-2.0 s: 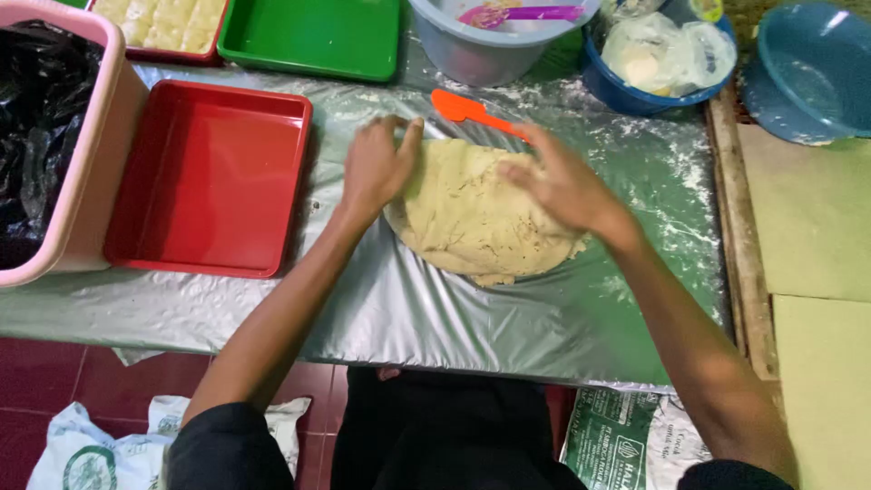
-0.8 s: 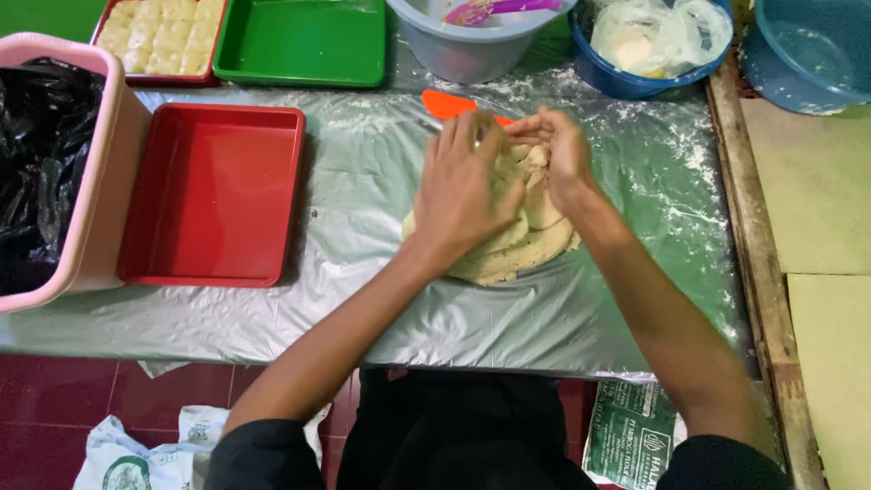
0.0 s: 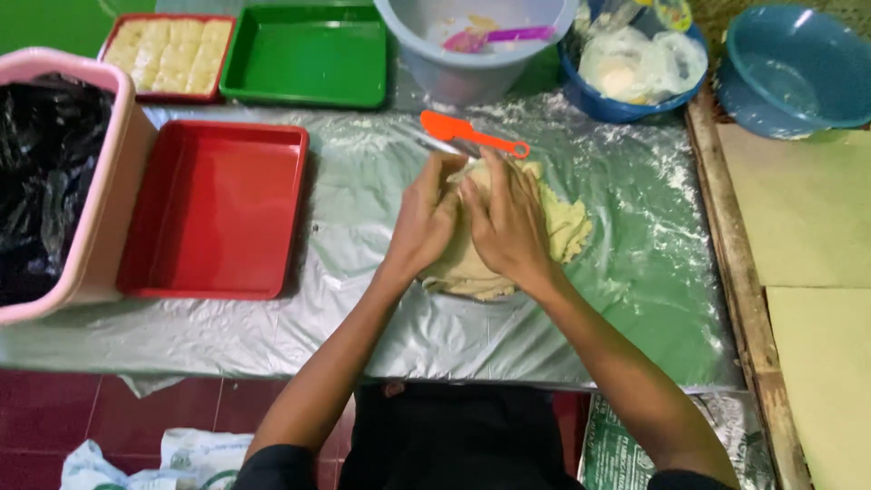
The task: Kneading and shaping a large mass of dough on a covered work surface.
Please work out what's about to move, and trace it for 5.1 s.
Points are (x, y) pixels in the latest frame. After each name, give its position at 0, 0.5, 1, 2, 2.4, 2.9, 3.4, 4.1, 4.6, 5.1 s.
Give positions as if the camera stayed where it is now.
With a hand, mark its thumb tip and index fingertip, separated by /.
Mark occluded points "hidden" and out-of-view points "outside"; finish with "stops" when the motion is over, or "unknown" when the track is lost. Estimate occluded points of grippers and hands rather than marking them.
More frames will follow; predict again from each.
large mass of pale yellow dough: (501, 229) (497, 229) (497, 227) (486, 229) (486, 232) (489, 231) (491, 235) (501, 233) (471, 230) (466, 226)
left hand: (452, 197)/(465, 158) (476, 155)/(462, 178) (466, 144)/(454, 180) (511, 173)/(498, 169) (526, 171)/(504, 175) (562, 267)/(576, 169) (572, 219)/(569, 208) (571, 252)/(580, 200) (456, 169)/(429, 162) (419, 176)/(407, 205)
right hand: (465, 185)/(479, 151) (477, 180)/(471, 165) (463, 167)/(486, 178) (525, 152)/(534, 173) (541, 164)/(545, 191) (591, 211)/(573, 203) (589, 209)/(587, 228) (620, 188)/(589, 188) (497, 200)/(505, 161) (456, 193)/(500, 184)

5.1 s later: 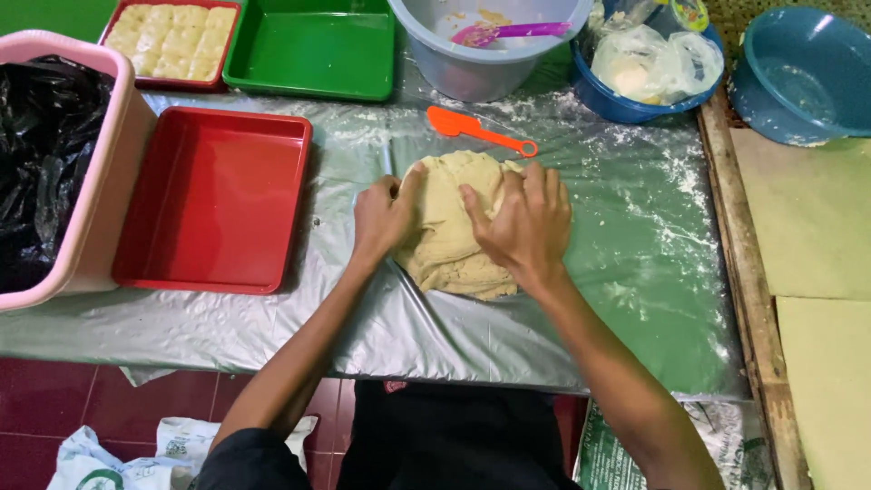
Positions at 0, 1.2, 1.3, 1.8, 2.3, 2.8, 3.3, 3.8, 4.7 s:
large mass of pale yellow dough: (470, 225) (496, 221) (495, 220) (497, 223) (497, 219) (493, 219) (490, 229) (490, 228) (495, 236)
left hand: (422, 172)/(409, 201) (544, 185)/(472, 136) (543, 184)/(473, 134) (473, 157)/(476, 151) (480, 159)/(468, 148) (495, 153)/(467, 132) (501, 162)/(478, 149) (498, 158)/(478, 153) (489, 173)/(478, 165)
right hand: (461, 191)/(506, 183) (545, 151)/(523, 153) (545, 155)/(529, 153) (522, 162)/(515, 142) (506, 163)/(504, 139) (500, 167)/(497, 137) (502, 162)/(507, 164) (499, 159)/(508, 166) (502, 155)/(510, 178)

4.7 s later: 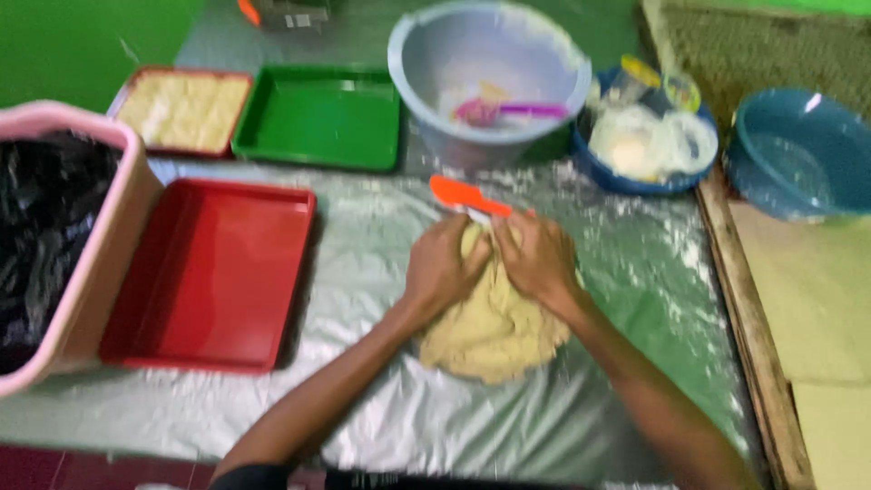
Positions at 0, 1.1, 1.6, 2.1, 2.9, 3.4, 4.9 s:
left hand: (486, 241)/(474, 231) (486, 238)/(456, 199) (502, 282)/(431, 226) (484, 272)/(449, 236) (501, 325)/(418, 236) (485, 308)/(436, 258) (545, 273)/(534, 223)
right hand: (498, 222)/(507, 242) (471, 204)/(475, 222) (468, 208)/(486, 236) (465, 270)/(491, 208) (462, 219)/(482, 201) (440, 226)/(461, 218) (596, 244)/(589, 230)

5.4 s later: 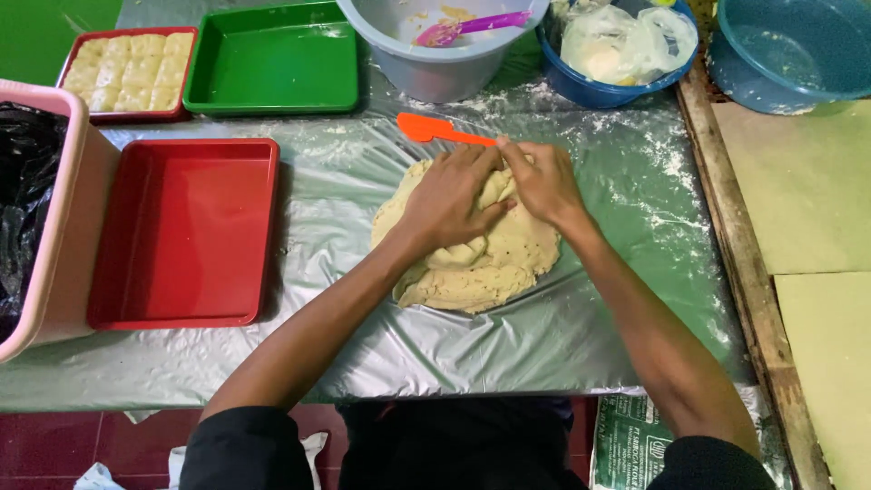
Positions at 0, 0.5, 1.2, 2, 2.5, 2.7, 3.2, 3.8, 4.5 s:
large mass of pale yellow dough: (465, 235) (465, 240) (462, 240) (467, 231) (469, 244) (471, 240) (463, 235) (444, 252) (447, 245)
left hand: (506, 210)/(497, 176) (516, 230)/(503, 182) (506, 216)/(514, 183) (542, 261)/(535, 184) (506, 322)/(514, 207) (508, 301)/(510, 203) (522, 320)/(470, 178) (401, 178)/(397, 184) (406, 184)/(380, 211)
right hand: (503, 143)/(505, 178) (519, 169)/(526, 186) (535, 230)/(537, 215) (546, 216)/(547, 184) (565, 189)/(556, 225) (581, 178)/(556, 209) (573, 154)/(545, 165) (402, 230)/(439, 189) (438, 196)/(448, 148)

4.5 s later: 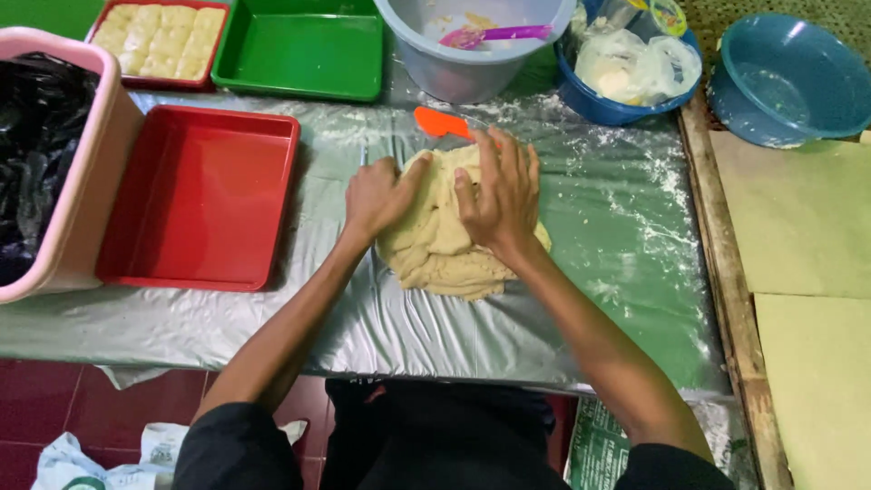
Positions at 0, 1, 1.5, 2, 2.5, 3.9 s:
large mass of pale yellow dough: (460, 223) (494, 209) stops
left hand: (428, 162)/(398, 187) (567, 161)/(535, 148) (541, 162)/(528, 159) (548, 178)/(548, 152) (568, 183)/(551, 144) (481, 169)/(479, 116)
right hand: (459, 174)/(473, 131) (571, 152)/(550, 136) (400, 318)/(409, 298) (397, 289)/(434, 268) (407, 283)/(423, 267) (449, 278)/(440, 240)

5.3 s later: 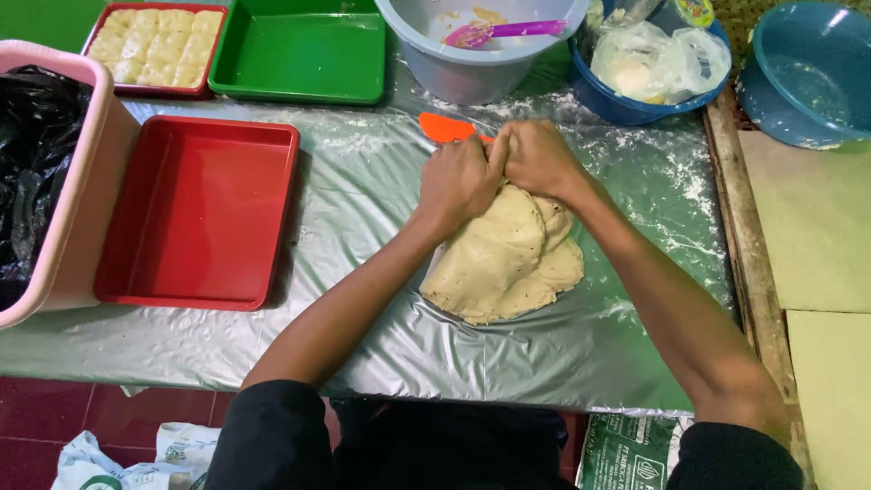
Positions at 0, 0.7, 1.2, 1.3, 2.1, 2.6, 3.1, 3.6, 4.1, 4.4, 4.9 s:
left hand: (510, 138)/(481, 170) (514, 150)/(486, 168) (583, 124)/(540, 169) (581, 144)/(528, 173) (561, 151)/(517, 170) (517, 117)/(503, 130) (487, 143)/(468, 166) (491, 142)/(466, 162) (566, 189)/(546, 159) (584, 210)/(565, 137) (588, 197)/(576, 136)
right hand: (500, 157)/(500, 156) (519, 142)/(530, 160) (517, 217)/(525, 187) (528, 212)/(520, 190) (556, 122)/(546, 141) (519, 118)/(523, 170) (503, 142)/(525, 182) (513, 135)/(530, 173) (570, 111)/(543, 134) (582, 110)/(558, 149) (586, 115)/(564, 143)

